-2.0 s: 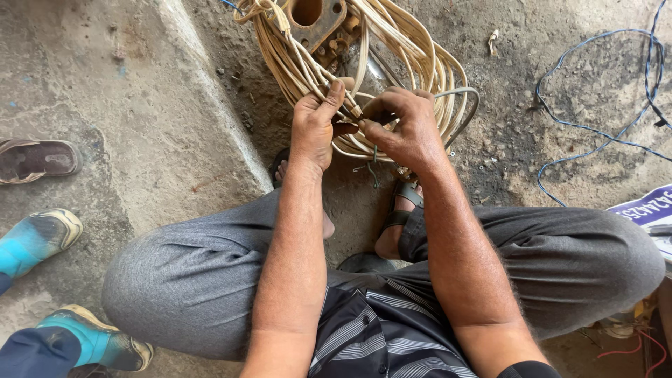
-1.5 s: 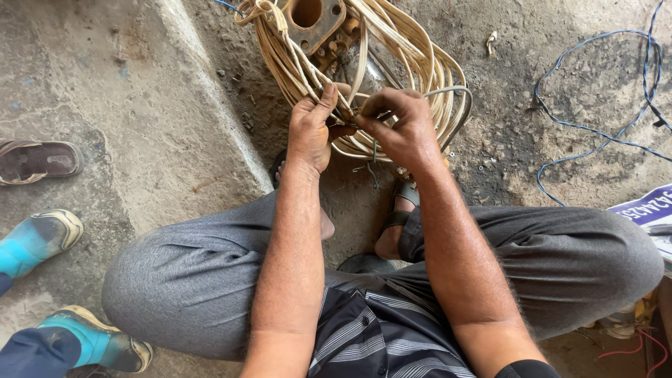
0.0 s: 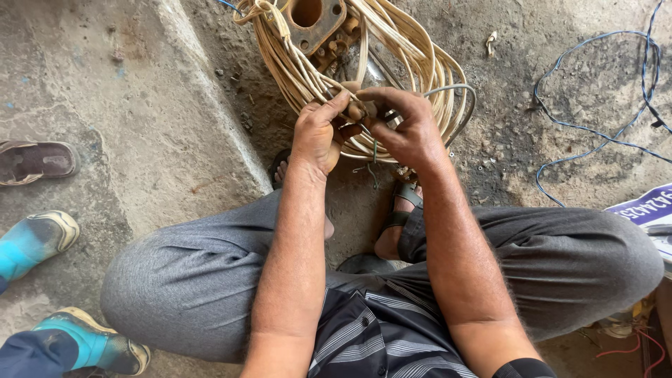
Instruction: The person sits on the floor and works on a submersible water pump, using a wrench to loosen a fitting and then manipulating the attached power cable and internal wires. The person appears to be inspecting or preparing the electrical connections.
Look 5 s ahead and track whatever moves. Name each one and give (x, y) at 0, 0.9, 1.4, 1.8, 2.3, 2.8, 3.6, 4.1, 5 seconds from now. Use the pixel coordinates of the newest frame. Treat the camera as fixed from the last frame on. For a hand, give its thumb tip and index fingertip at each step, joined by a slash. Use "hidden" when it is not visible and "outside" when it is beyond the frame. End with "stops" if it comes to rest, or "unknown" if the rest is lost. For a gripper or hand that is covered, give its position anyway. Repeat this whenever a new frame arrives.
coiled cream power cable: (310, 73) (316, 75) (307, 66) (307, 69) (323, 61) (324, 59) (308, 62) (313, 66) (320, 63)
grey pump lead cable: (460, 86) (465, 85) (455, 85) (455, 82) (462, 79) (467, 80) (464, 78) (464, 80) (469, 74)
left hand: (342, 92)/(353, 89) (356, 96)/(362, 93) (341, 88)/(348, 86) (343, 95)/(348, 77) (338, 92)/(350, 87) (349, 92)/(354, 92) (342, 94)/(333, 87) (351, 96)/(345, 83) (357, 102)/(355, 82)
right hand: (368, 114)/(361, 98) (369, 111)/(373, 107) (328, 207)/(326, 199) (550, 54)/(572, 51) (366, 101)/(366, 87) (379, 93)/(380, 77) (364, 90)/(372, 89) (363, 95)/(372, 92) (375, 95)/(384, 103)

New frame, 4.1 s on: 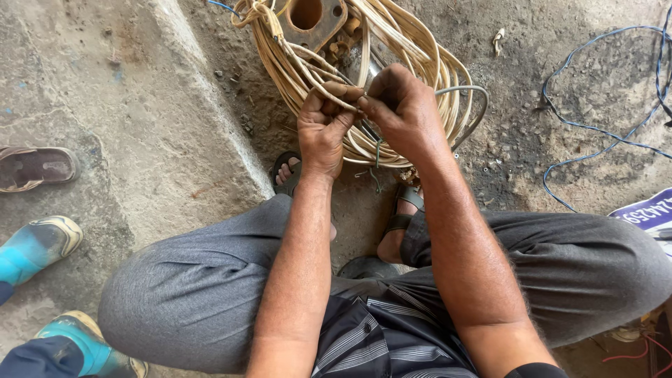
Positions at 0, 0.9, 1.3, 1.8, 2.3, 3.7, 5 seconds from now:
left hand: (352, 104)/(346, 91) (358, 109)/(357, 89) (351, 117)/(354, 95) (350, 105)/(360, 109) (331, 87)/(342, 95) (334, 83)/(333, 86) (334, 96)/(333, 88)
right hand: (365, 102)/(374, 99) (378, 103)/(387, 111) (366, 106)/(359, 106) (364, 116)/(358, 123) (332, 235)/(326, 224) (361, 125)/(368, 121) (363, 104)/(368, 96)

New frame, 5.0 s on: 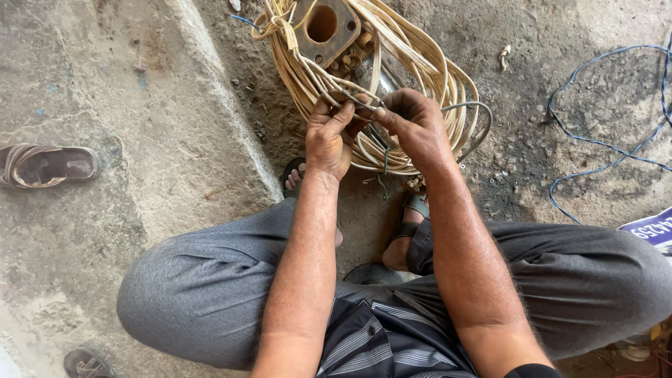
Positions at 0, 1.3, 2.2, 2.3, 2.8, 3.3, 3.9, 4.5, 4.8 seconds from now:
coiled cream power cable: (320, 79) (325, 67) (330, 73) (331, 74) (330, 74) (335, 72) (322, 57) (333, 63) (326, 60)
grey pump lead cable: (472, 103) (452, 111) (444, 114) (445, 115) (450, 113) (451, 110) (415, 120) (438, 86) (427, 88)
left hand: (347, 104)/(346, 97) (335, 93)/(335, 75) (337, 93)/(342, 76) (343, 98)/(342, 77) (343, 107)/(340, 99) (348, 94)/(344, 97) (318, 81)/(322, 73) (352, 81)/(351, 64) (338, 80)/(334, 76)
right hand: (374, 112)/(378, 105) (375, 111)/(383, 101) (386, 107)/(378, 116) (385, 111)/(376, 117) (389, 104)/(386, 100) (390, 102)/(379, 101) (405, 112)/(418, 112) (448, 115)/(444, 112) (441, 100)/(438, 100)

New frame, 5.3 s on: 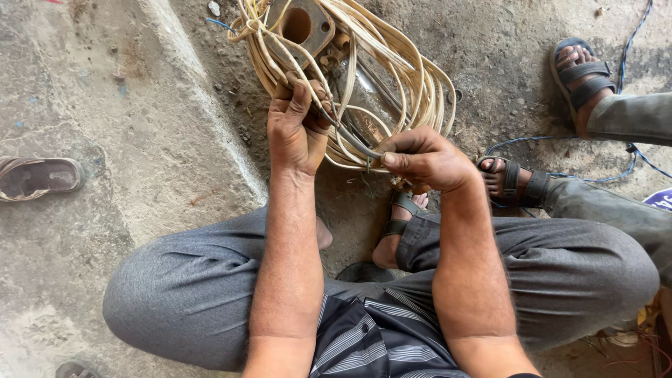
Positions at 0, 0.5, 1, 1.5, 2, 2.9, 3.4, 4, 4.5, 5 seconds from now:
coiled cream power cable: (298, 65) (303, 75) (304, 76) (309, 81) (314, 85) (308, 81) (303, 82) (306, 79) stops
grey pump lead cable: (370, 152) (375, 193) (370, 192) (381, 185) (378, 184) (366, 185) (365, 183) (368, 179) (369, 181) (360, 189)
left hand: (299, 87)/(299, 79) (345, 101)/(332, 107) (342, 109)/(333, 107) (330, 93)/(337, 92) (336, 107)/(336, 100) (330, 113)/(321, 110) (331, 107)/(321, 107) (308, 100)/(321, 83) (308, 99)/(322, 100) (321, 104)/(322, 102)
right hand: (387, 160)/(380, 163) (357, 139)/(361, 121) (362, 121)/(362, 115) (368, 116)/(367, 111) (372, 115)/(373, 109) (361, 125)/(363, 116) (360, 118)/(363, 110) (365, 117)/(366, 110) (364, 116)/(366, 111) (356, 127)/(353, 117)

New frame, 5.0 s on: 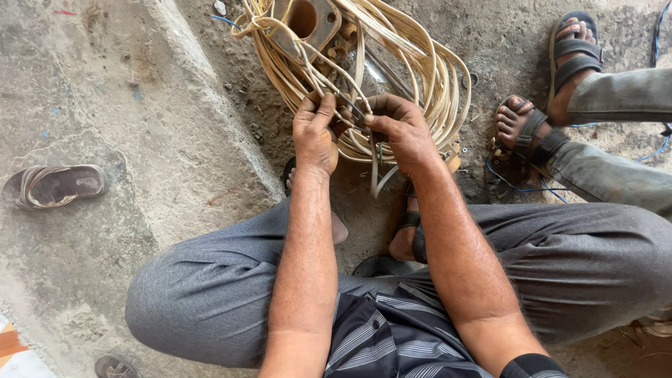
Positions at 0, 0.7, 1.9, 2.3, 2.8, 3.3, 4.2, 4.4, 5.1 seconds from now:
coiled cream power cable: (317, 76) (306, 66) (313, 70) (314, 70) (312, 72) (316, 74) (334, 15) (358, 21) (353, 26)
grey pump lead cable: (374, 183) (350, 186) (357, 186) (355, 188) (356, 189) (369, 182) (395, 125) (410, 126) (407, 133)
left hand: (330, 98)/(331, 96) (333, 95)/(328, 87) (322, 101)/(322, 97) (325, 99)/(322, 97) (319, 99)/(321, 93) (327, 100)/(330, 88) (326, 37)/(330, 16) (375, 52)/(373, 30) (379, 49)/(381, 32)
right hand: (367, 119)/(363, 109) (349, 125)/(346, 113) (331, 116)/(342, 104) (331, 119)/(342, 100) (341, 118)/(340, 106) (357, 99)/(355, 95) (374, 13)/(372, 4) (395, 20)/(395, 11) (401, 47)/(398, 44)

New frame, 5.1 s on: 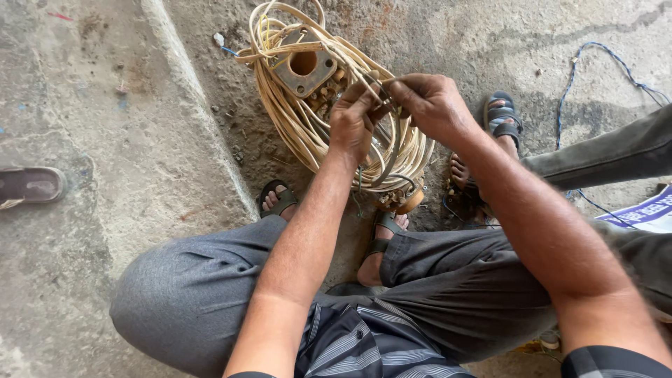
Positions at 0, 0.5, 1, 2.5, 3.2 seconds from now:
coiled cream power cable: (355, 69) (353, 60) (355, 54) (354, 65) (340, 50)
grey pump lead cable: (392, 160) (419, 140) (411, 127) (448, 150) (376, 120)
left hand: (373, 91)/(375, 77) (380, 78)/(376, 72) (381, 64)/(387, 63) (386, 75)/(387, 75) (373, 53)/(368, 56)
right hand: (394, 89)/(389, 88) (406, 79)/(408, 72) (401, 68)/(404, 68) (438, 121)/(444, 122) (386, 134)/(397, 132)

